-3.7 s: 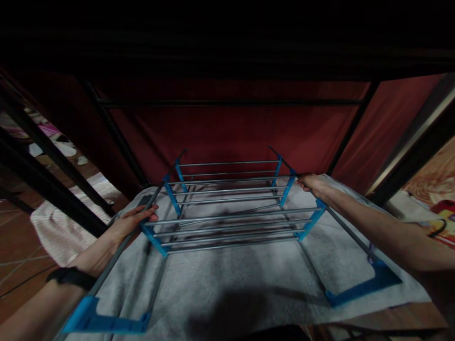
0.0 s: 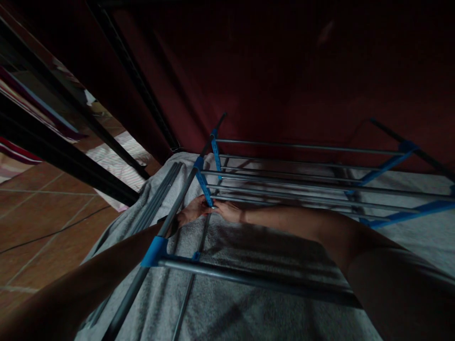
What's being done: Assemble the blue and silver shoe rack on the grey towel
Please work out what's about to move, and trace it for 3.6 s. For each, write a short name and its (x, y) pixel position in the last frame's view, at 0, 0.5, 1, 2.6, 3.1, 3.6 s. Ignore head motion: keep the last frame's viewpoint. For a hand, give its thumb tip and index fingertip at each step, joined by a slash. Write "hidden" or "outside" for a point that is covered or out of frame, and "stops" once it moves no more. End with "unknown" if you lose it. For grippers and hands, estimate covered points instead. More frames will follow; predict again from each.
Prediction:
right hand: (214, 211)/(208, 209) (213, 208)/(207, 206) (213, 208)/(211, 210) (220, 213)/(211, 203) (226, 209)/(218, 209) (219, 200)/(213, 194)

